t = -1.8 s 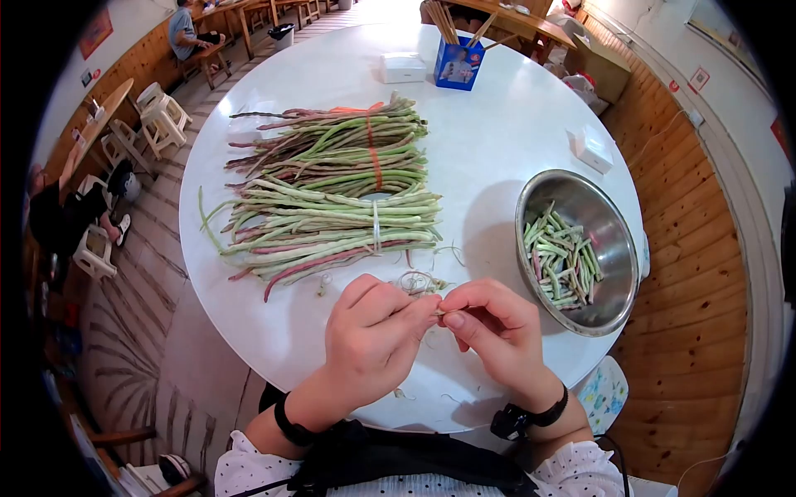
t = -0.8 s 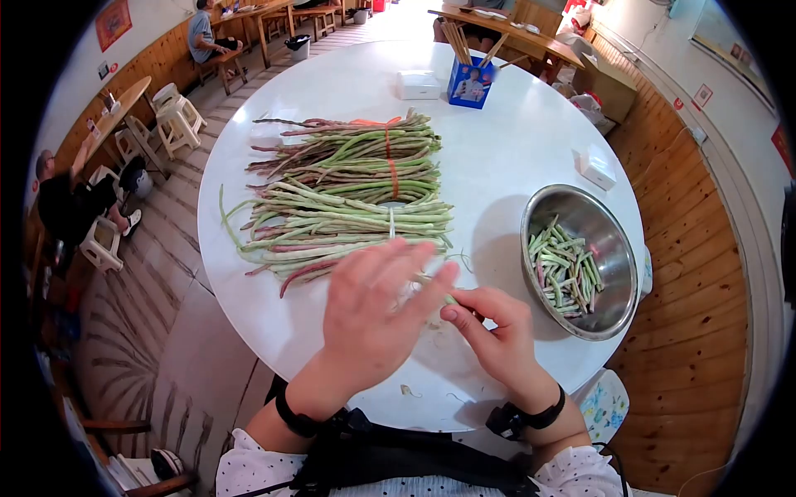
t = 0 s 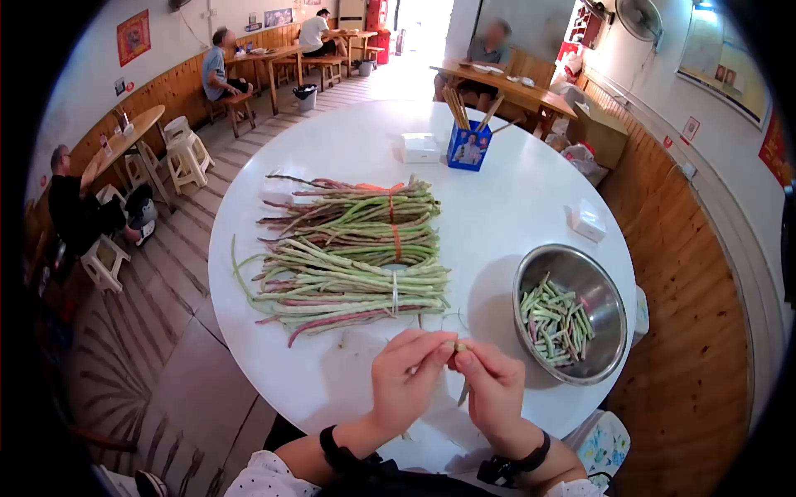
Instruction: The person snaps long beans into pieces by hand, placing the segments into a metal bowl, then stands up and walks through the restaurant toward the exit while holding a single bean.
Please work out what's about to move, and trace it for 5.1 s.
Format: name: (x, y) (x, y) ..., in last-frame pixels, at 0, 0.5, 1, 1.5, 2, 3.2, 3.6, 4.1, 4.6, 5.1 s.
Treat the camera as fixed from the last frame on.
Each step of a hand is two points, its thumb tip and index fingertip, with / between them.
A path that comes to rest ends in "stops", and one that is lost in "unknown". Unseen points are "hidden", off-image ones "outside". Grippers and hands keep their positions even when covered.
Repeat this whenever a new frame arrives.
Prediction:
pale green long bean: (458, 350) (460, 340) (478, 368) (472, 346) (431, 362) (420, 335) (412, 329) (418, 318) (429, 321) (431, 331)
left hand: (445, 348)/(449, 338) (447, 339)/(447, 332) (452, 351)/(459, 342) (456, 365)/(466, 358) (439, 339)/(448, 343) (401, 308)/(416, 315) (384, 298)/(401, 306) (420, 321)/(432, 317) (437, 347)/(444, 330) (431, 336)/(450, 336)
right hand: (459, 357)/(452, 343) (460, 348)/(456, 330) (503, 323)/(498, 311) (490, 324)/(483, 316) (494, 333)/(491, 313) (467, 343)/(469, 338) (458, 340)/(450, 337) (439, 360)/(439, 362) (441, 369)/(443, 365) (483, 331)/(482, 320)

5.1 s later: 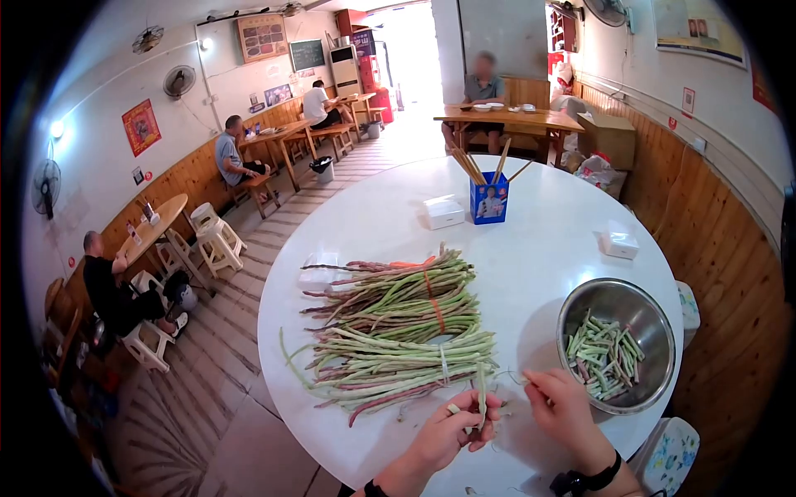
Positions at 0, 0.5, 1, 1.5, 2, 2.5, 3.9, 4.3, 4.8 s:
pale green long bean: (481, 398) (488, 419) (504, 407) (483, 401) (448, 396) hidden hidden hidden hidden
pale green long bean: hidden hidden hidden hidden hidden hidden (405, 373) (457, 407) (459, 400)
left hand: (481, 403)/(500, 398) (486, 401)/(496, 413) (497, 409)/(505, 407) (484, 400)/(492, 401) (451, 386)/(463, 372) (624, 315)/(613, 294) (365, 387)/(366, 384) (429, 411)/(441, 401) (490, 410)/(503, 399)
right hand: (531, 388)/(528, 378) (503, 420)/(503, 405) (506, 416)/(514, 369) (495, 425)/(499, 411) (553, 396)/(550, 402) (507, 419)/(509, 404) (500, 414)/(500, 409) (520, 406)/(517, 384) (515, 415)/(513, 399)

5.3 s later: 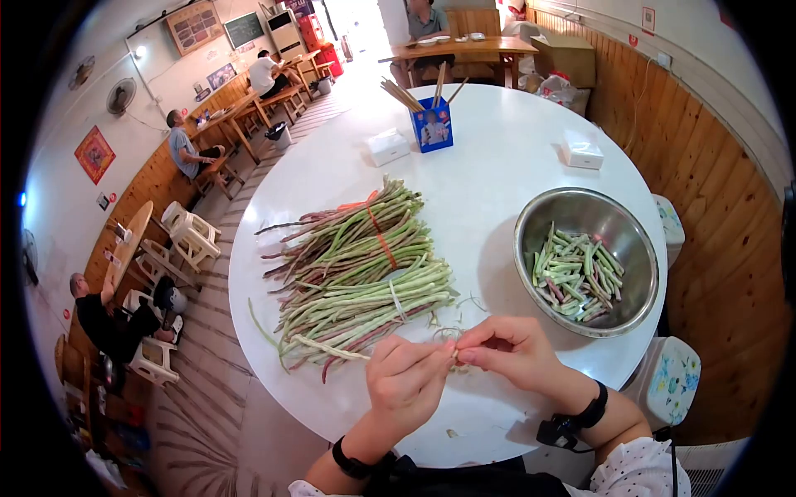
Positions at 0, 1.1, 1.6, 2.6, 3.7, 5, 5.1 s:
pale green long bean: (361, 357) (411, 341) (423, 339) (192, 407) (334, 471) (428, 377) (432, 371)
left hand: (448, 359)/(454, 347) (420, 341)/(417, 306) (412, 364)/(413, 346) (172, 406)/(186, 375) (342, 423)/(370, 426) (423, 383)/(428, 372) (430, 380)/(436, 369)
right hand: (466, 355)/(459, 348) (487, 341)/(480, 341) (496, 326)/(495, 323) (407, 494)/(406, 489) (377, 427)/(352, 417) (440, 367)/(433, 364) (442, 365)/(438, 360)

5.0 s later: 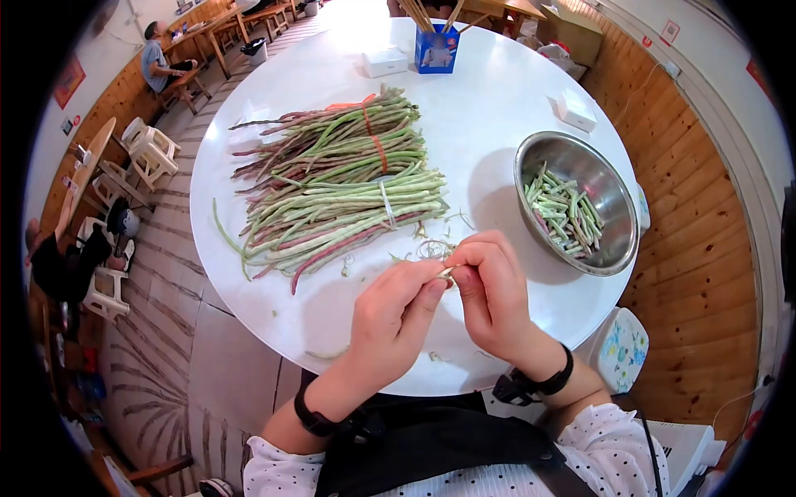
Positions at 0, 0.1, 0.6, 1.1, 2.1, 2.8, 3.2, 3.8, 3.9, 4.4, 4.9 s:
pale green long bean: (443, 277) (447, 270) (433, 256) (421, 310) (404, 291) (450, 339) (513, 292) (479, 232) (480, 234) (472, 247) (485, 257)
left hand: (435, 284)/(441, 272) (445, 280)/(450, 269) (425, 263)/(444, 253) (415, 257)/(435, 244) (366, 285)/(362, 233) (355, 263)/(372, 257) (367, 183)/(381, 155) (483, 250)/(481, 213) (474, 253)/(480, 226) (455, 248)/(469, 232) (475, 257)/(488, 243)
right hand: (457, 267)/(454, 260) (460, 265)/(458, 257) (605, 181)/(597, 164) (451, 272)/(456, 263) (405, 303)/(400, 283) (418, 294)/(391, 285) (479, 238)/(453, 245) (488, 234)/(479, 218) (490, 239)/(481, 219) (484, 250)/(480, 231) (491, 258)/(493, 247)

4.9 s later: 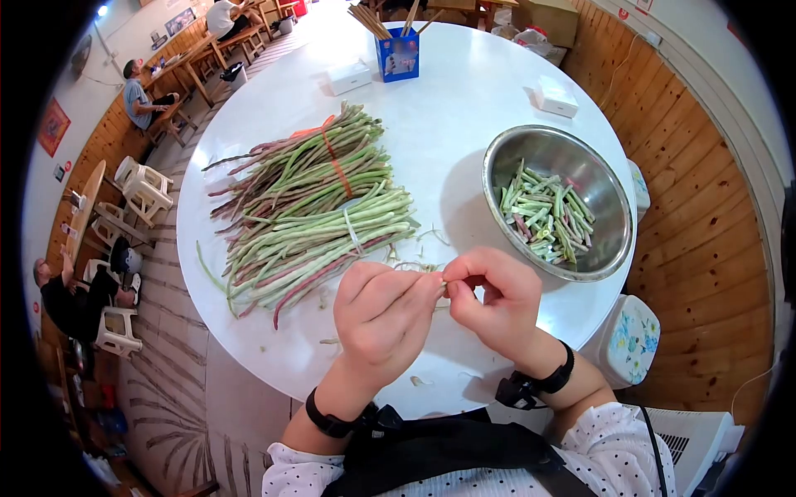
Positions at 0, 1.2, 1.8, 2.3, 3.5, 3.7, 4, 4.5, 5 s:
pale green long bean: (440, 290) (416, 274) (292, 271) (381, 279) (392, 310) (402, 303) (407, 309) (361, 289) (380, 277)
left hand: (430, 290)/(437, 277) (403, 281)/(411, 257) (285, 244)/(293, 229) (410, 272)/(408, 275) (418, 313)/(413, 268) (421, 307)/(419, 292) (410, 308)/(410, 293) (363, 277)/(368, 262) (357, 267)/(368, 242)
right hand: (450, 288)/(449, 277) (426, 280)/(422, 264) (423, 285)/(413, 269) (439, 281)/(431, 267) (435, 279)/(422, 264) (433, 288)/(420, 276) (428, 298)/(415, 286) (446, 279)/(436, 264) (413, 308)/(407, 284)

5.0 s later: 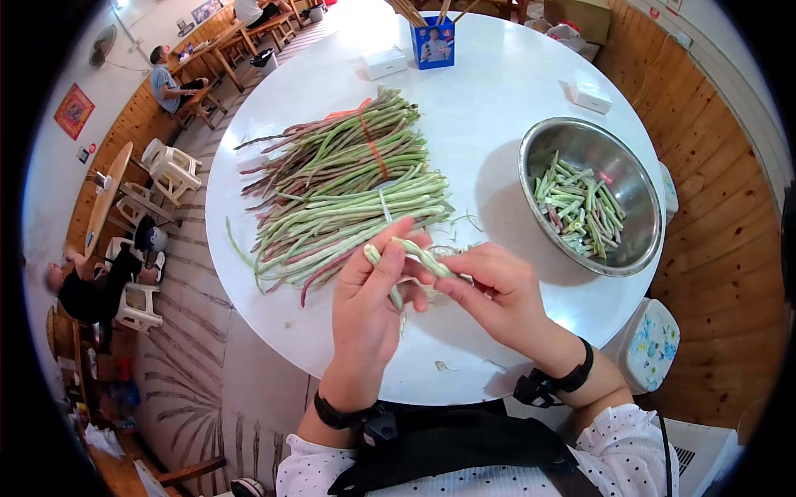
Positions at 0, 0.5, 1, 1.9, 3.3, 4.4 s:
pale green long bean: (415, 255) (442, 266) (394, 274) (358, 256) hidden hidden
pale green long bean: hidden hidden hidden hidden (359, 202) (413, 256)
left hand: (393, 243)/(404, 220) (432, 272)/(437, 253) (418, 249)/(430, 262) (347, 219)/(362, 215) (351, 220)/(350, 208) (392, 267)/(394, 248)
right hand: (446, 288)/(442, 264) (458, 276)/(452, 259) (513, 238)/(502, 221) (495, 266)/(502, 259) (460, 264)/(459, 257) (480, 261)/(472, 238)

